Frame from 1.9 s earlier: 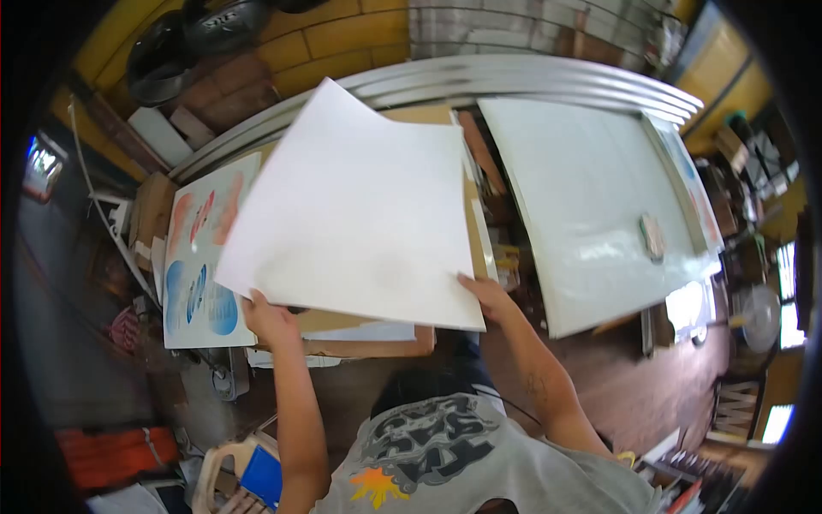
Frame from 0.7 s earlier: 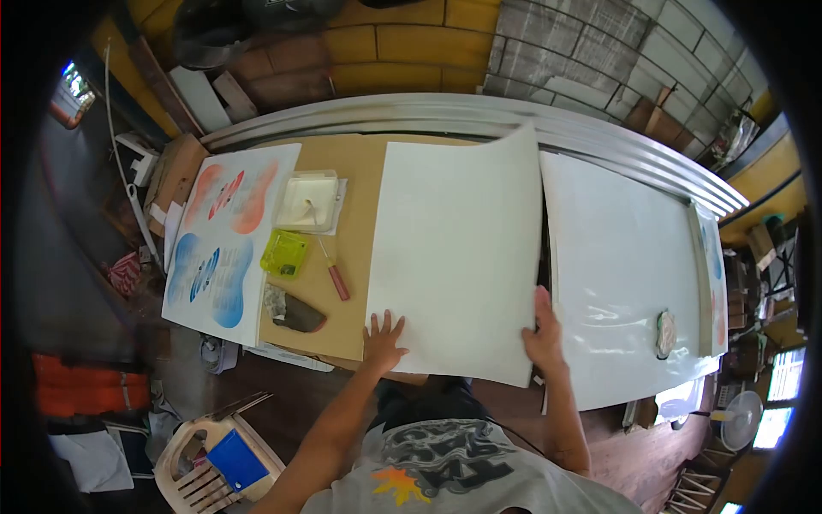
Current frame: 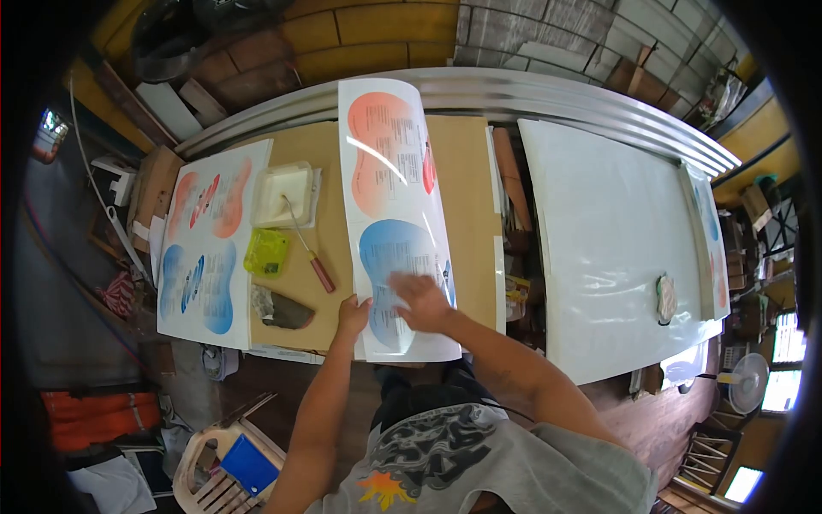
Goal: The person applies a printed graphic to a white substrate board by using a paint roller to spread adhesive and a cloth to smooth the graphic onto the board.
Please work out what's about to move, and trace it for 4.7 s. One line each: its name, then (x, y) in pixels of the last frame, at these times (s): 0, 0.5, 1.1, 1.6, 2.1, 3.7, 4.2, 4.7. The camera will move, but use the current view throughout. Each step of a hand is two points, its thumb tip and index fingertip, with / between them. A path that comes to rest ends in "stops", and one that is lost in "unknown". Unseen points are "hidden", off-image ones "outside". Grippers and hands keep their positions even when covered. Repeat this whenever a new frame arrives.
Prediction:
large white sheet with red and blue print on one side: (396, 218) (407, 238) (408, 228) (408, 221) stops
teal and white cloth wad: (665, 298) (665, 298) (665, 298) (665, 298) (661, 299) (459, 151) (449, 129) (456, 136)
left hand: (373, 299)/(371, 300) (375, 302)/(366, 300) (460, 312)/(447, 282) (456, 316)/(457, 289) (452, 307)/(448, 277) (447, 305)/(442, 280) (446, 306)/(441, 280) (449, 306)/(434, 275)
right hand: (395, 315)/(388, 280) (412, 237)/(420, 204) (415, 239)/(423, 211) (526, 247)/(540, 222) (657, 300)/(662, 305) (437, 165)/(436, 148) (432, 143)/(427, 133) (441, 154)/(434, 142)

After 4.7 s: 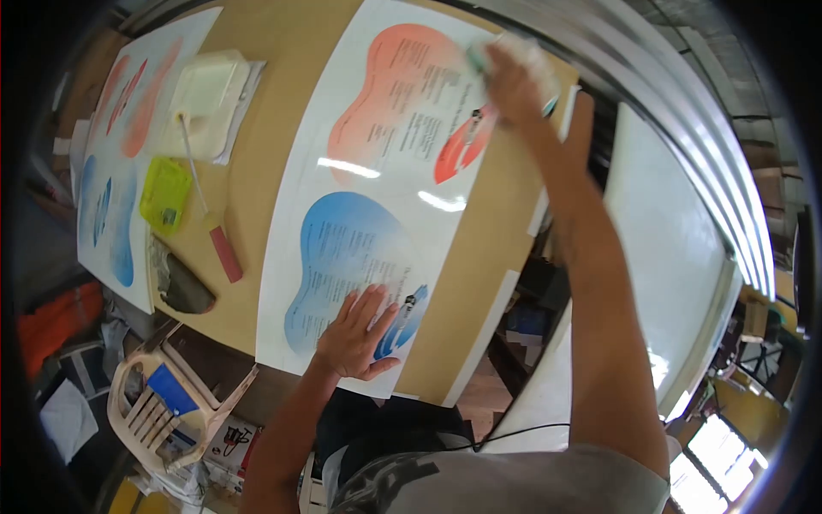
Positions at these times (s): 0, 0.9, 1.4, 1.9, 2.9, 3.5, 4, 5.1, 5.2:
large white sheet with red and blue print on one side: (379, 193) (367, 211) (385, 272) (398, 255) (383, 230) (375, 227) (371, 237) (246, 240) (246, 240)
teal and white cloth wad: (520, 71) (551, 388) (599, 392) stops
small paint roller with red handle: (205, 208) (205, 208) (205, 208) (205, 208) (205, 208) (205, 208) (205, 208) (178, 174) (172, 183)
left hand: (400, 361)/(393, 306) (317, 353)/(273, 320) (330, 418)/(318, 412) (411, 421)/(384, 372) (217, 221)/(219, 212) (216, 212)/(221, 216) (203, 200)/(213, 200) (169, 195)/(178, 181) (158, 208)/(170, 193)
right hand: (484, 89)/(482, 65) (563, 419)/(574, 406) (480, 454)/(510, 407) (518, 369)/(530, 343) (494, 346)/(517, 324) (481, 343)/(506, 320) (478, 350)/(507, 329) (173, 217)/(179, 205) (168, 218)/(169, 216)

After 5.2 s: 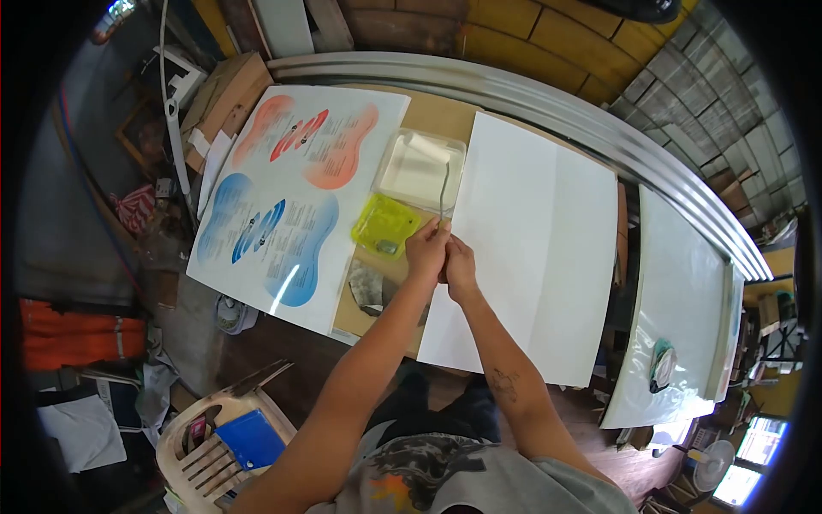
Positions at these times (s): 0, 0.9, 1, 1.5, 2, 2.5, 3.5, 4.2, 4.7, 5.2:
small paint roller with red handle: (441, 215) (473, 218) (474, 217) (496, 222) (495, 203) (485, 216) (495, 222) (500, 214) (504, 217) (587, 253)
left hand: (446, 225)/(438, 221) (429, 280)/(419, 261) (427, 278)/(417, 257) (450, 308)/(445, 280) (450, 309)/(444, 281) unknown
right hand: (447, 235)/(436, 236) (478, 240)/(471, 235) (476, 242)/(477, 230) (499, 248)/(505, 227) (499, 231)/(505, 211) (490, 247)/(496, 226) (498, 249)/(503, 229) (506, 240)/(511, 221) (510, 242)/(516, 227) (584, 276)/(589, 263)

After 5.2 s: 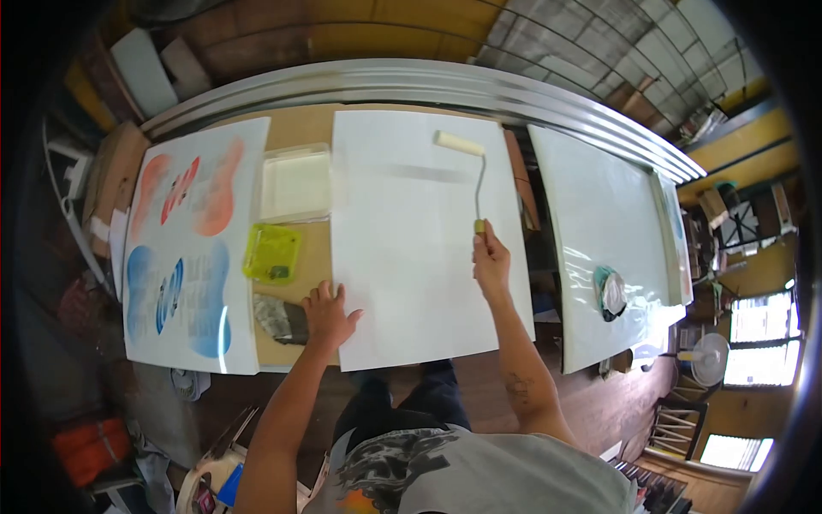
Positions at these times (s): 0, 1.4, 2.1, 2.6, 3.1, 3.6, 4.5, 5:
small paint roller with red handle: (478, 211) (559, 227) (562, 227) (561, 231) (556, 242) (543, 209) (552, 239) (511, 169)
right hand: (475, 236)/(479, 221) (561, 249)/(562, 238) (564, 250)/(565, 240) (562, 255)/(563, 244) (559, 264)/(559, 253) (550, 228)/(548, 216) (565, 259)/(562, 244) (520, 185)/(517, 176)

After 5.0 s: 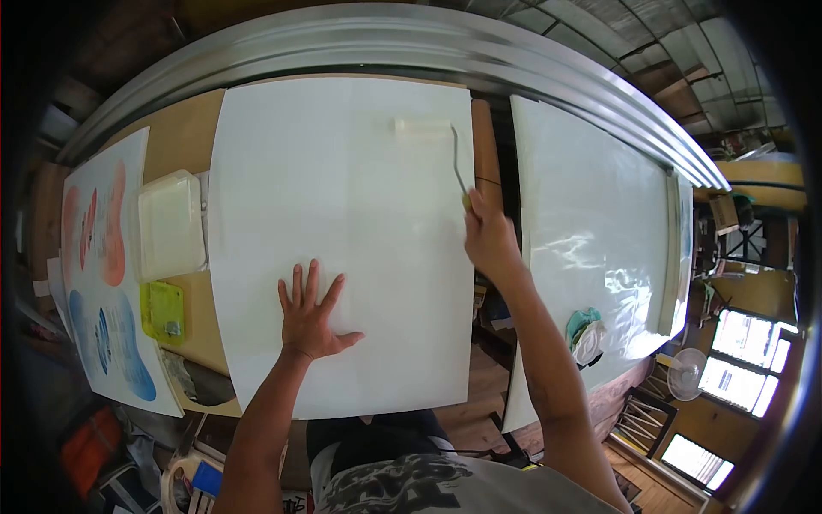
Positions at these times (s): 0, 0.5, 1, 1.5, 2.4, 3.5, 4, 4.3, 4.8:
small paint roller with red handle: (461, 184) (446, 140) (469, 277) (396, 135) (404, 135) (439, 166) (466, 149) (478, 220) (494, 146)
right hand: (472, 216)/(472, 194) (453, 166)/(456, 146) (488, 308)/(485, 279) (399, 165)/(405, 146) (405, 167)/(413, 146) (443, 197)/(449, 176) (466, 182)/(471, 163) (483, 246)/(489, 225) (494, 173)/(499, 159)

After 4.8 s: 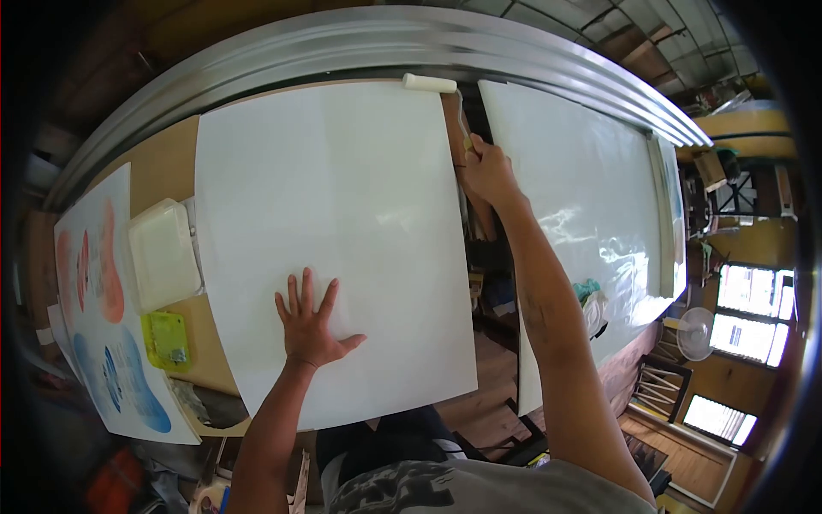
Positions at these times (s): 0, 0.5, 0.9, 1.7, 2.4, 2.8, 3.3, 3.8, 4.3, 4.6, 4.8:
small paint roller with red handle: (466, 131) (491, 409) (460, 258) (430, 298) (419, 383) (386, 280) (430, 441) (446, 393) (451, 317) (471, 439) (485, 428)
left hand: (359, 336)/(335, 281) (358, 332)/(333, 280) (338, 317)/(320, 279) (328, 316)/(309, 279) stops
right hand: (471, 157)/(474, 144) (495, 439)/(499, 415) (468, 297)/(469, 268) (443, 338)/(443, 305) (425, 416)/(430, 386) (395, 325)/(398, 297) (436, 472)/(442, 447) (451, 430)/(456, 404) (454, 369)/(461, 340) (475, 468)/(481, 448) (485, 460)/(493, 441)

